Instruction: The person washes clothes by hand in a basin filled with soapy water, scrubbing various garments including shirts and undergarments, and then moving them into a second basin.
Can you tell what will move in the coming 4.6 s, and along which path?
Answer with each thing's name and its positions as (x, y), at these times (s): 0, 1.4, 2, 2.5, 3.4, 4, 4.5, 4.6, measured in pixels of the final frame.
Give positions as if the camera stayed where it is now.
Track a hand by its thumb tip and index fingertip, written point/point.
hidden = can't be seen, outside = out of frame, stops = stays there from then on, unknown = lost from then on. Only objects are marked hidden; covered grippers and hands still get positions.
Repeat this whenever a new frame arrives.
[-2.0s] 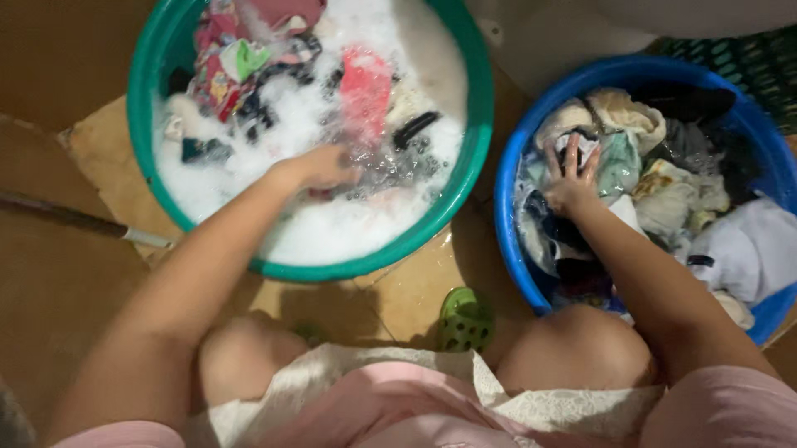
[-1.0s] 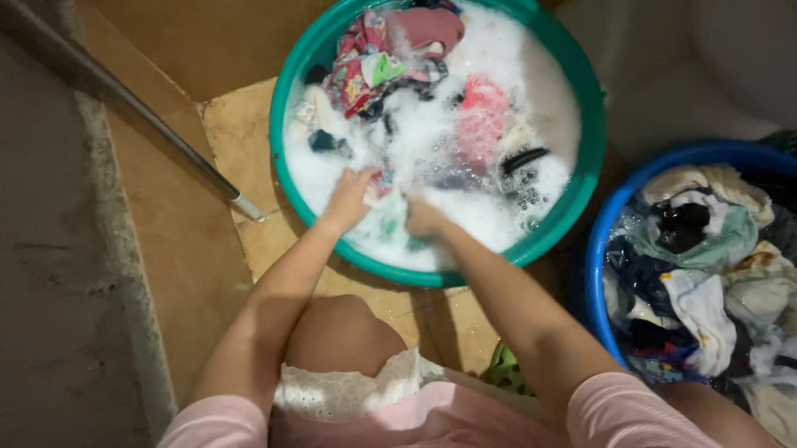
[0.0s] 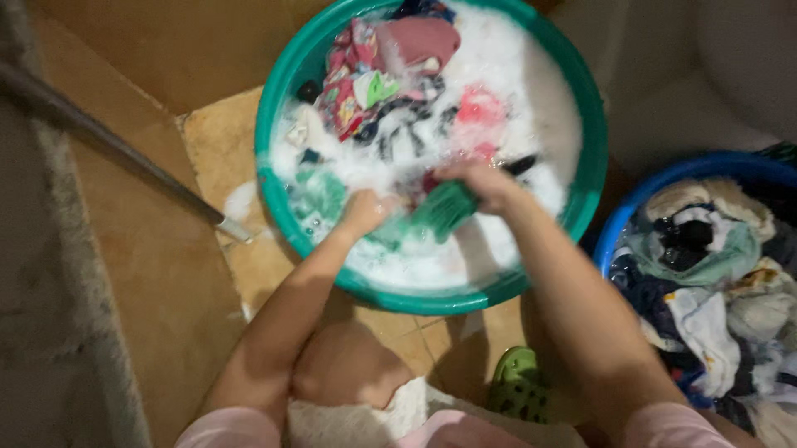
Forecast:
red patterned garment: (430, 184) (423, 176) (522, 109) (502, 141) (553, 184) (718, 244) stops
green garment: (417, 218) (415, 240) (415, 240) (415, 240) (415, 240) (419, 231) (428, 157) (426, 162)
left hand: (388, 207)/(381, 202) (415, 182)/(420, 173) (445, 152)/(449, 120) (452, 161)/(451, 110) (561, 153)/(563, 176) (413, 212)/(409, 193) (369, 105)/(362, 109) (357, 110)/(349, 110)
right hand: (437, 179)/(435, 178) (402, 209)/(410, 171) (616, 84)/(579, 89) (534, 113)/(496, 100) (556, 188)/(570, 157) (596, 215)/(603, 209) (460, 175)/(458, 143) (484, 173)/(483, 142)

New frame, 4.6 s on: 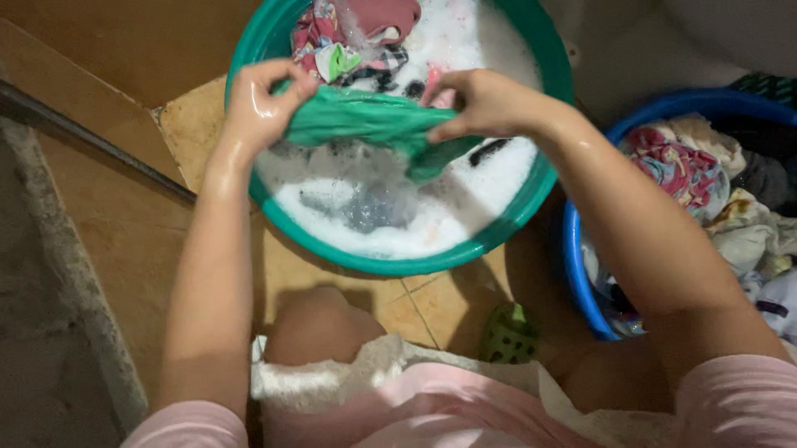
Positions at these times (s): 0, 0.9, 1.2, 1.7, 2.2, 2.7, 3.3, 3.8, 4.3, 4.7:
green garment: (371, 124) (400, 152) (385, 159) (355, 129) (401, 168) (383, 102) (397, 107) (539, 148) (623, 172) (632, 168)
left hand: (311, 89)/(305, 91) (340, 143)/(345, 116) (361, 179)/(363, 167) (327, 100)/(333, 80) (360, 186)/(363, 174) (399, 148)/(371, 86) (390, 88)/(404, 84) (509, 170)/(506, 143) (432, 177)/(427, 157) (405, 185)/(396, 173)
right hand: (436, 135)/(435, 106) (467, 134)/(470, 114) (410, 180)/(409, 167) (412, 141)/(413, 121) (399, 185)/(396, 171) (429, 84)/(429, 84) (424, 85)/(421, 90) (532, 150)/(539, 136) (593, 204)/(608, 163) (452, 156)/(446, 137)

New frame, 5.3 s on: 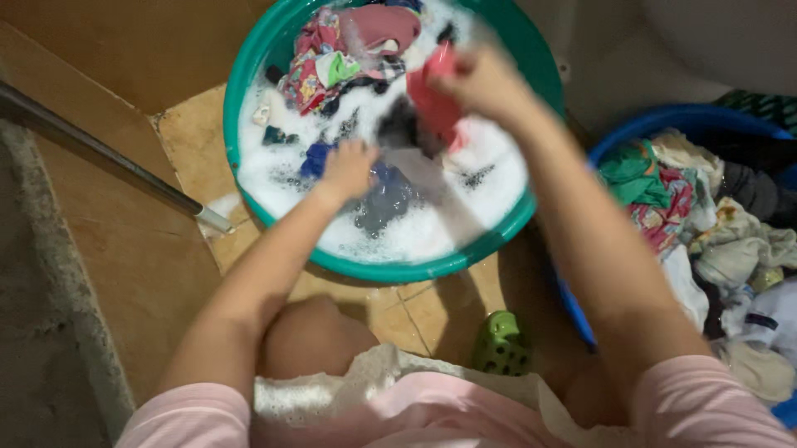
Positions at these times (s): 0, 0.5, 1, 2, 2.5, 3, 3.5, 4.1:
coral pink garment: (436, 93) (399, 158) (403, 171) (406, 130) (432, 124) (714, 169) stops
dark blue garment: (349, 168) (329, 172) (307, 177) (307, 177) (307, 177) (307, 177) (350, 168) (362, 165)
left hand: (364, 178)/(366, 156) (381, 148)/(389, 146) (380, 158)/(369, 150) (394, 98)/(397, 96) (414, 89)/(421, 111) (441, 133)/(444, 133) (326, 155)/(337, 157) (345, 180)/(341, 161)
right hand: (437, 78)/(446, 85) (389, 129)/(389, 141) (425, 148)/(422, 148) (423, 96)/(419, 106) (446, 127)/(433, 126) (553, 120)/(581, 103) (366, 142)/(363, 156) (400, 174)/(402, 172)

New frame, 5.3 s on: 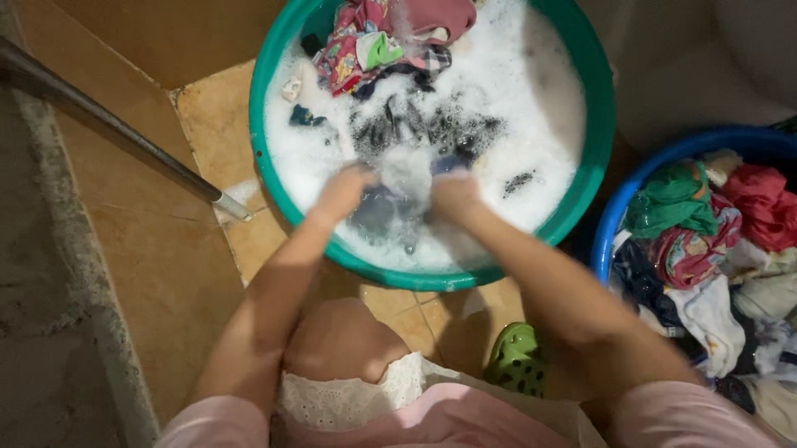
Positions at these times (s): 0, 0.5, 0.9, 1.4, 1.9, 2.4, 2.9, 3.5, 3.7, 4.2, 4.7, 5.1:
dark blue garment: (405, 187) (393, 178) (424, 173) (472, 115) (431, 122) (477, 122) outside stops
pale pink garment: hidden hidden hidden hidden hidden hidden hidden (421, 139) (427, 156) (449, 119) (443, 100) (581, 131)
cream garment: hidden hidden hidden hidden hidden hidden hidden hidden hidden (465, 179) (465, 179) (483, 178)
left hand: (357, 189)/(376, 176) (401, 135)/(396, 116) (390, 210)/(383, 158) (453, 127)/(463, 87) (454, 112)/(429, 85) (492, 109)/(499, 119) (436, 221)/(446, 193) (370, 132)/(359, 118) (391, 199)/(398, 179) (438, 141)/(441, 104) (426, 91)/(441, 82) (548, 141)/(553, 144)
right hand: (423, 210)/(426, 199) (400, 160)/(410, 121) (414, 186)/(410, 179) (508, 125)/(478, 126) (475, 98)/(433, 109) (482, 132)/(493, 132) (563, 200)/(569, 183) (498, 147)/(512, 140) (426, 194)/(424, 191) (499, 98)/(477, 110) (437, 109)/(442, 105) (583, 151)/(601, 145)

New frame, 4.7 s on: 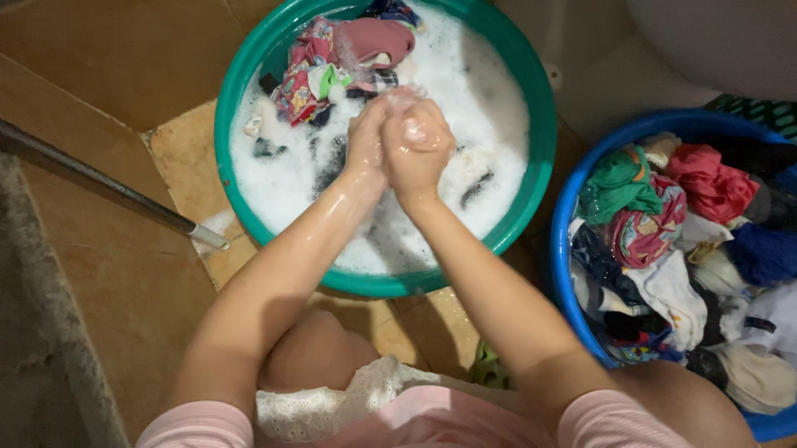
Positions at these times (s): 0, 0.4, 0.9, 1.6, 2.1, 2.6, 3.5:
pale pink garment: (405, 112) (538, 131) (709, 243) stops
cream garment: (468, 168) (469, 173) (469, 177) (406, 162) (404, 155) (384, 176) (412, 132)
left hand: (386, 104)/(400, 96) (511, 142)/(516, 145) (444, 161)/(450, 167) (381, 162)/(381, 172) (379, 178)/(380, 172) (364, 176)/(353, 163) (405, 136)/(405, 99)
right hand: (392, 118)/(397, 115) (533, 146)/(550, 140) (477, 186)/(480, 175) (417, 161)/(422, 148) (391, 151)/(392, 154) (414, 147)/(421, 152) (430, 99)/(412, 106)

